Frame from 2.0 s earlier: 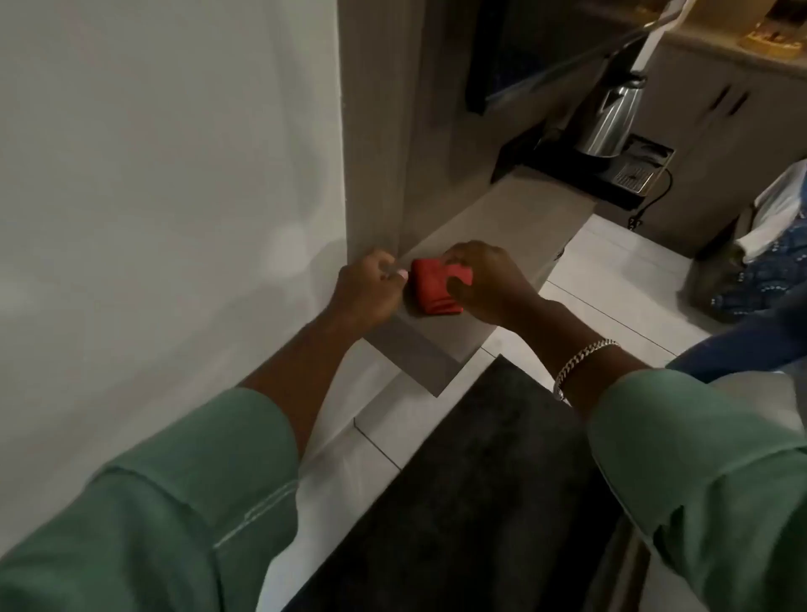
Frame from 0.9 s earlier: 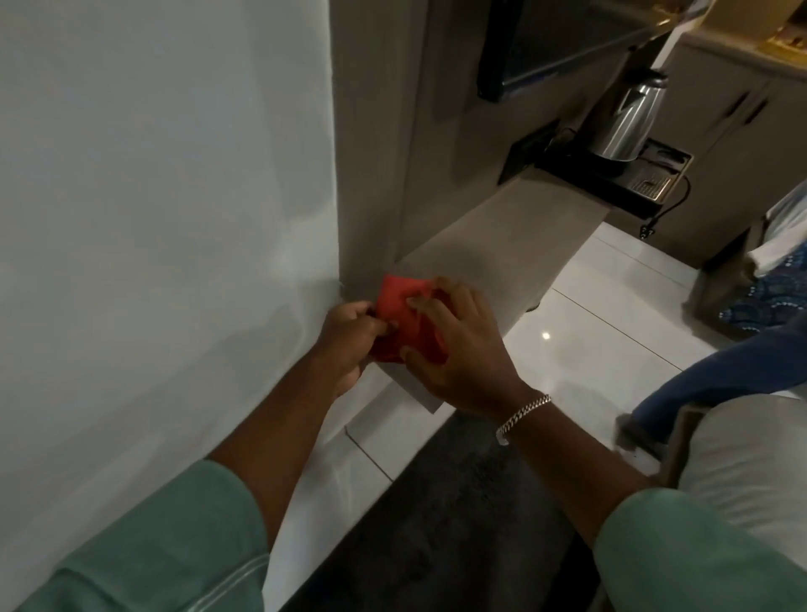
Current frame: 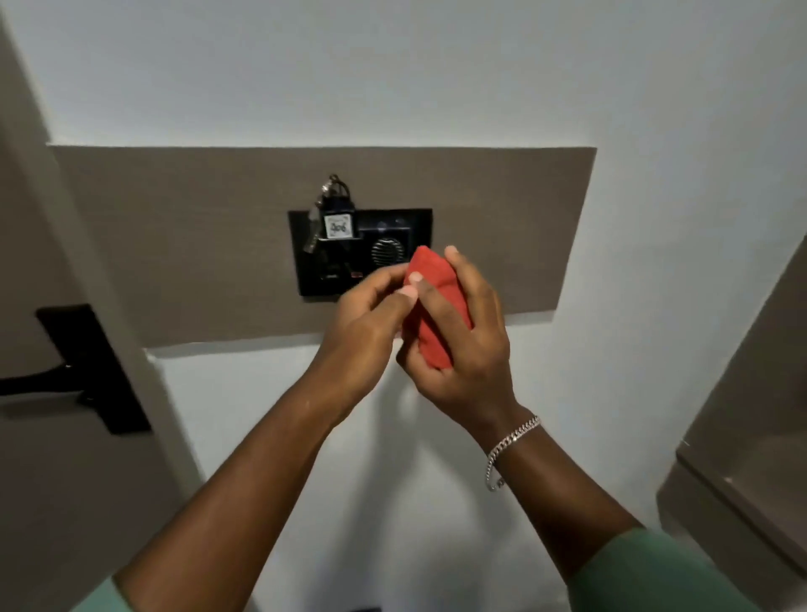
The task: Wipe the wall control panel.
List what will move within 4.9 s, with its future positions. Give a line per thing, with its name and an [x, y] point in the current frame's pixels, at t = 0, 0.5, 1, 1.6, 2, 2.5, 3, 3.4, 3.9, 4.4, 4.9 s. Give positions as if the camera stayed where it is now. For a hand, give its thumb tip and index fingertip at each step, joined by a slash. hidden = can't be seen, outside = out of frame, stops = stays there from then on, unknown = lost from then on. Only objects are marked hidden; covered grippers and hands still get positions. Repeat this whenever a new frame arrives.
folded red cloth: [436, 307] [404, 264] [404, 271] [401, 250] [398, 252] [400, 246] [399, 246] [405, 249] [404, 255] [388, 283] [348, 283]
left hand: [417, 293]/[439, 268] [255, 236]/[240, 170] [283, 248]/[254, 174] stops
right hand: [415, 327]/[418, 272] [364, 289]/[385, 227] [374, 294]/[397, 232] [373, 257]/[397, 196] [373, 254]/[401, 197] [371, 253]/[399, 197] [372, 254]/[400, 198] [381, 251]/[409, 198] [382, 264]/[409, 210] [360, 304]/[406, 234] [302, 300]/[346, 241]

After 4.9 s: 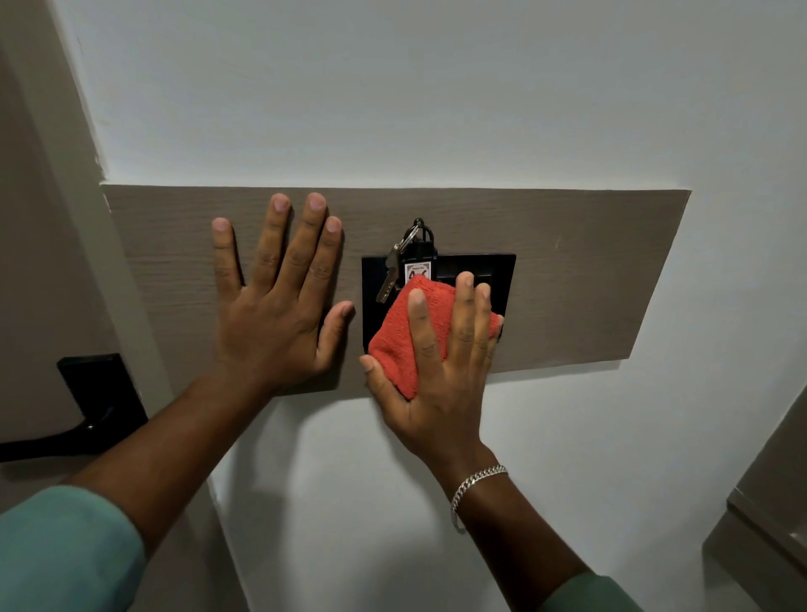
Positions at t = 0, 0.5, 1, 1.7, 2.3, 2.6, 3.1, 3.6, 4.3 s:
folded red cloth: [424, 334] [431, 335] [439, 326] [478, 305] [447, 311] [475, 303] [439, 336] [442, 338] [525, 406]
left hand: [343, 291]/[322, 214] [345, 292]/[326, 216] [344, 292]/[324, 214] [344, 292]/[325, 213] [344, 291]/[325, 213] [345, 293]/[324, 214] [346, 293]/[324, 212] [422, 319]/[396, 306] [509, 397]/[511, 378]
right hand: [368, 352]/[423, 287] [382, 345]/[435, 286] [388, 336]/[440, 275] [447, 315]/[493, 254] [405, 330]/[436, 257] [447, 315]/[494, 256] [390, 337]/[480, 296] [407, 349]/[478, 287] [501, 493]/[535, 380]

